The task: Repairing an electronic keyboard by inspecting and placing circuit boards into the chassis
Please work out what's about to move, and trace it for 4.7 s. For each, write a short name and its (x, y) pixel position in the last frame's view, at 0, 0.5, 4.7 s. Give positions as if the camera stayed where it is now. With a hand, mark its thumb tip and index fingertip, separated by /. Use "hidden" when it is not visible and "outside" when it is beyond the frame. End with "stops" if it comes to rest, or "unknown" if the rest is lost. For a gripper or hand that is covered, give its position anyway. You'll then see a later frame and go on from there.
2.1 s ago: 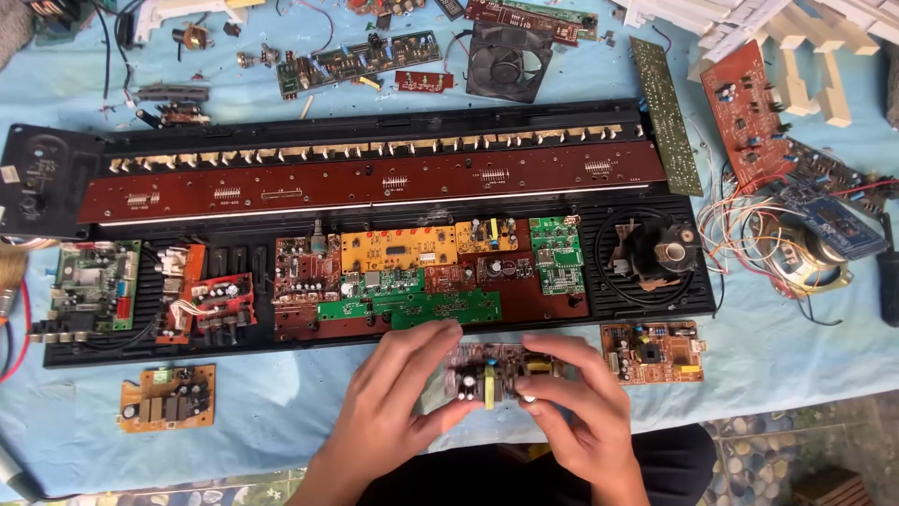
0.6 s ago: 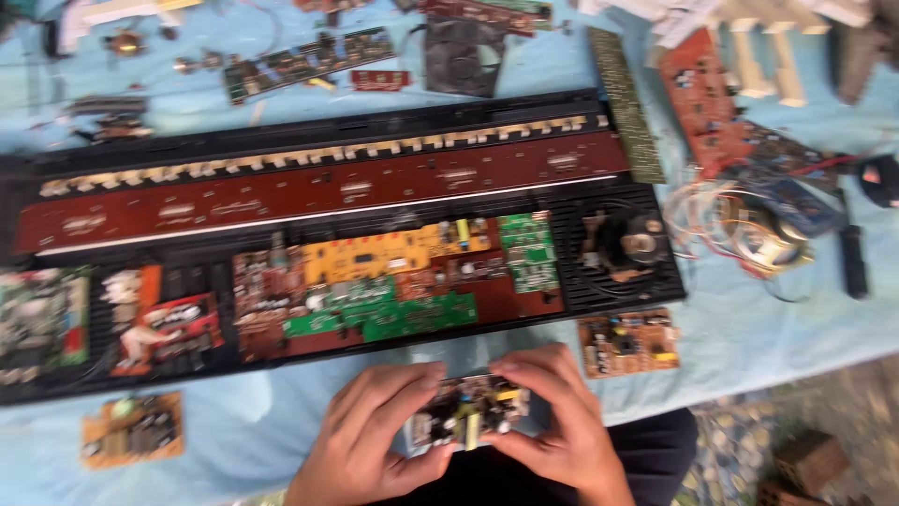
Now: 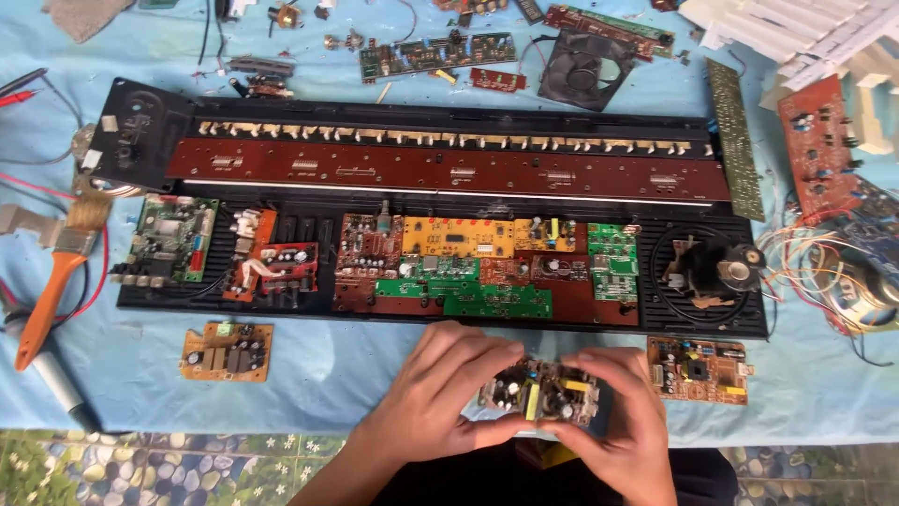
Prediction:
dark power board with yellow transformer: (541, 394) (882, 403) (799, 358)
red circuit board with white wires: (271, 261) (271, 261) (232, 228)
left hand: (537, 429)/(516, 351) (528, 442)/(504, 348) (195, 246)/(193, 246)
right hand: (545, 422)/(576, 355) (853, 419)/outside unknown

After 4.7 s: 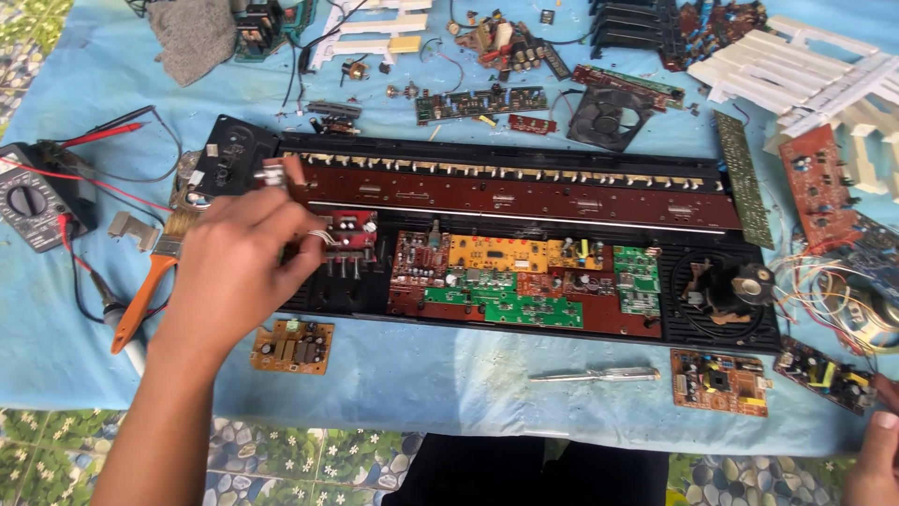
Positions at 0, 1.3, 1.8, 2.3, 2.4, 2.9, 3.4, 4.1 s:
red circuit board with white wires: (334, 225) hidden hidden outside outside outside outside outside
left hand: (307, 237)/(308, 236) (581, 396)/(592, 389) (568, 398)/(576, 394) (568, 403)/(572, 397) (568, 402)/(573, 398) (577, 403)/(584, 399) (574, 404)/(584, 394) (579, 377)/(580, 373)

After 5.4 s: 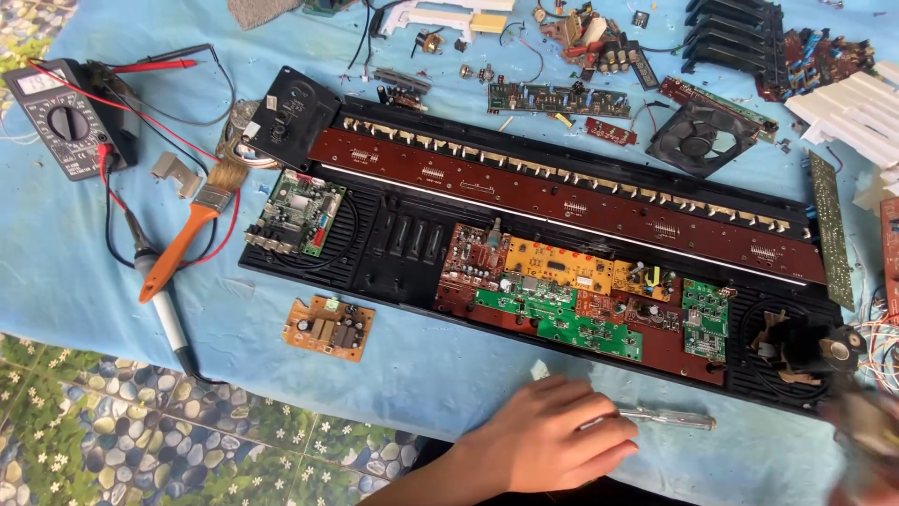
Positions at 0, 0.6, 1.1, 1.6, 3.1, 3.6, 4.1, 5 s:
tan circuit board with gray relays: (327, 327) (327, 327) (327, 327) (327, 327) (327, 327) (327, 327) (331, 350) (395, 338)
left hand: (635, 447)/(627, 436) (623, 452)/(622, 440) (616, 449)/(614, 431) (608, 438)/(585, 441) unknown

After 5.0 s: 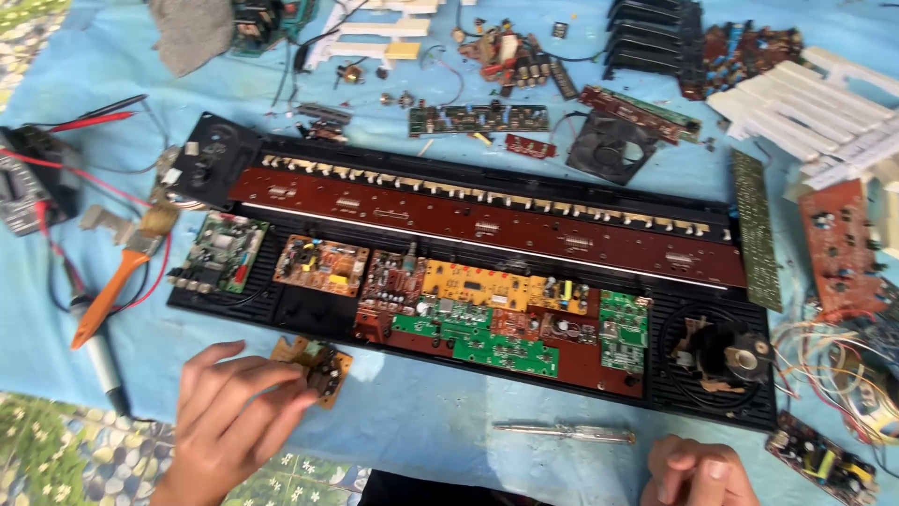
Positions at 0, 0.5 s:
left hand: (312, 397)/(297, 398) (294, 460)/(312, 384)

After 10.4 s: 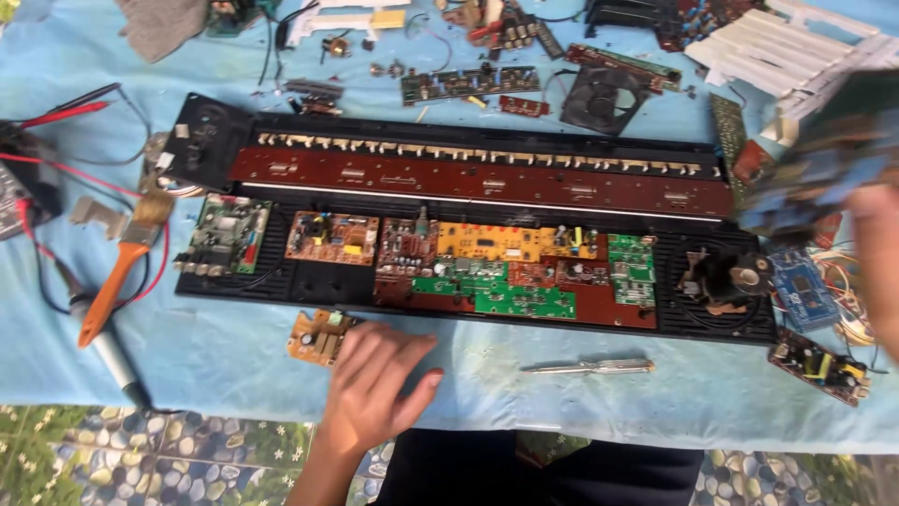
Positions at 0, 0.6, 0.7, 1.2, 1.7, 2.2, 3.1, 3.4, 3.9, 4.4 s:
long dark green board with blue capacitors: hidden (270, 262) (269, 262) (269, 276) (266, 275) (272, 274) (285, 287) (289, 287) (283, 290) (277, 290)
left hand: (436, 374)/(432, 348) (417, 389)/(414, 367) (412, 388)/(410, 368) (411, 391)/(401, 373) (408, 394)/(400, 376) (404, 396)/(400, 378) (403, 396)/(402, 373) (403, 397)/(396, 376) (407, 396)/(396, 374) (408, 397)/(393, 381)

